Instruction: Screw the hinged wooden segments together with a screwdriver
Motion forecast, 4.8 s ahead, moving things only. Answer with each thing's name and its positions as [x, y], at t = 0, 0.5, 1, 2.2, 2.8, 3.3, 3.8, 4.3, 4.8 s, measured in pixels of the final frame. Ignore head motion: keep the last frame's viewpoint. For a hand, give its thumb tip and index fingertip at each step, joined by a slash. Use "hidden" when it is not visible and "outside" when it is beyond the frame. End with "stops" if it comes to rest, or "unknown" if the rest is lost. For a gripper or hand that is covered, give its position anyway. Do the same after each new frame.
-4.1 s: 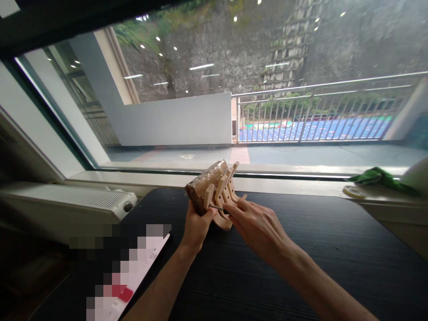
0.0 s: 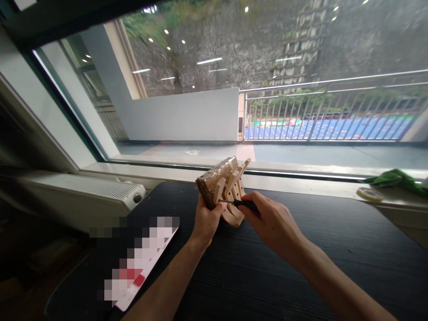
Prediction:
right hand: [243, 207]/[243, 204] [243, 211]/[240, 204] [244, 206]/[242, 202] [243, 205]/[243, 208] [243, 207]/[243, 205] [245, 205]/[245, 206] [244, 203]/[247, 210] [240, 206]/[241, 217] [244, 202]/[246, 209]

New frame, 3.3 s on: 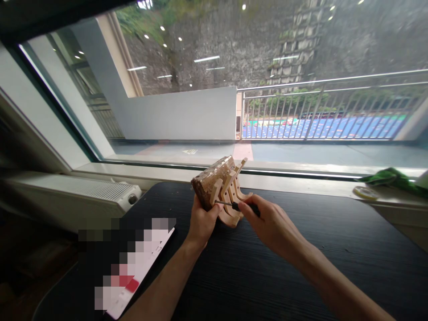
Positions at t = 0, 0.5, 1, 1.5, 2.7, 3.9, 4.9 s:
right hand: [241, 206]/[242, 207] [241, 204]/[243, 211] [237, 207]/[238, 218] [241, 203]/[243, 209] [240, 208]/[239, 207] [243, 210]/[238, 201] [241, 211]/[239, 208]

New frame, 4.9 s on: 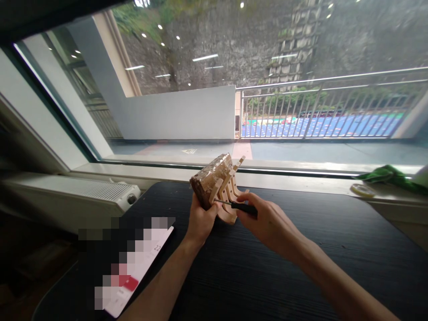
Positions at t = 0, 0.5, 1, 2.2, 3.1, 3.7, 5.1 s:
right hand: [239, 209]/[237, 206] [239, 209]/[240, 205] [240, 206]/[240, 205] [237, 210]/[235, 205] [238, 203]/[242, 214] [237, 206]/[237, 205] [242, 198]/[241, 208]

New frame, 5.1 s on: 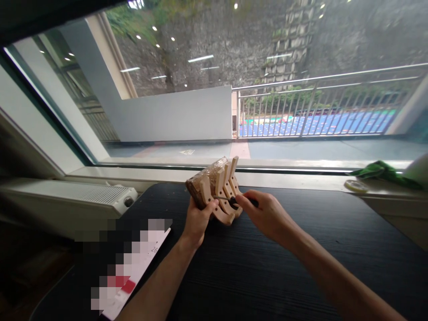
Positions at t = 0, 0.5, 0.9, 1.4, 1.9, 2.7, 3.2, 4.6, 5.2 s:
wooden rack with four hooks: [215, 189] [214, 191] [215, 192] [229, 219] [237, 227] [248, 241] [245, 230] [250, 231] [250, 231]
black-handled screwdriver: [234, 201] [242, 199] [257, 179] [260, 184] [285, 257] [305, 259] [313, 286] [268, 287] [268, 287]
left hand: [216, 199]/[207, 190] [206, 195]/[204, 190] [200, 194]/[204, 193] [207, 196]/[200, 192] [223, 207]/[226, 207] [265, 234]/[267, 238] [220, 191]/[211, 173] [224, 229]/[232, 213] [225, 230]/[232, 213]
right hand: [237, 197]/[238, 207] [243, 201]/[238, 198] [259, 185]/[254, 182] [254, 187]/[254, 190] [263, 256]/[258, 242] [287, 260]/[299, 273] [291, 263]/[283, 241] [270, 279]/[259, 271] [270, 274]/[266, 269]

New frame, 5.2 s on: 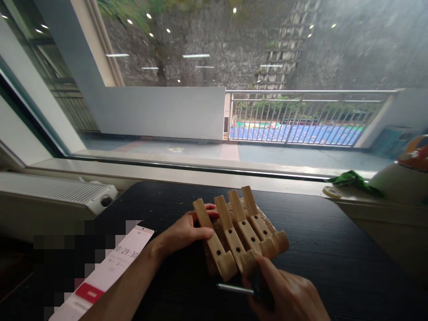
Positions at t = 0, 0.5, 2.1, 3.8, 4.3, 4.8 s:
black-handled screwdriver: [254, 292] [236, 315] hidden [231, 223] [234, 230] [237, 238]
left hand: [214, 234]/[221, 216] [203, 248]/[217, 215] [206, 249]/[216, 211] [218, 219]/[222, 214] stops
right hand: [256, 278]/[253, 274] [249, 288]/[234, 259] unknown

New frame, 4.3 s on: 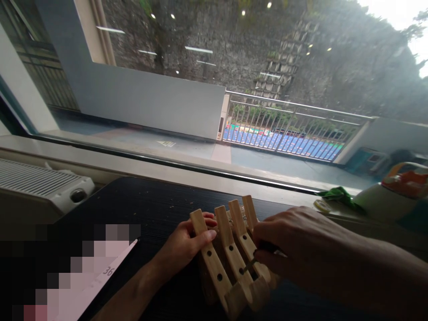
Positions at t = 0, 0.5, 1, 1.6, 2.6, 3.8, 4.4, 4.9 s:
black-handled screwdriver: [241, 252] [247, 265] [245, 260] [246, 261] hidden hidden [256, 257] hidden

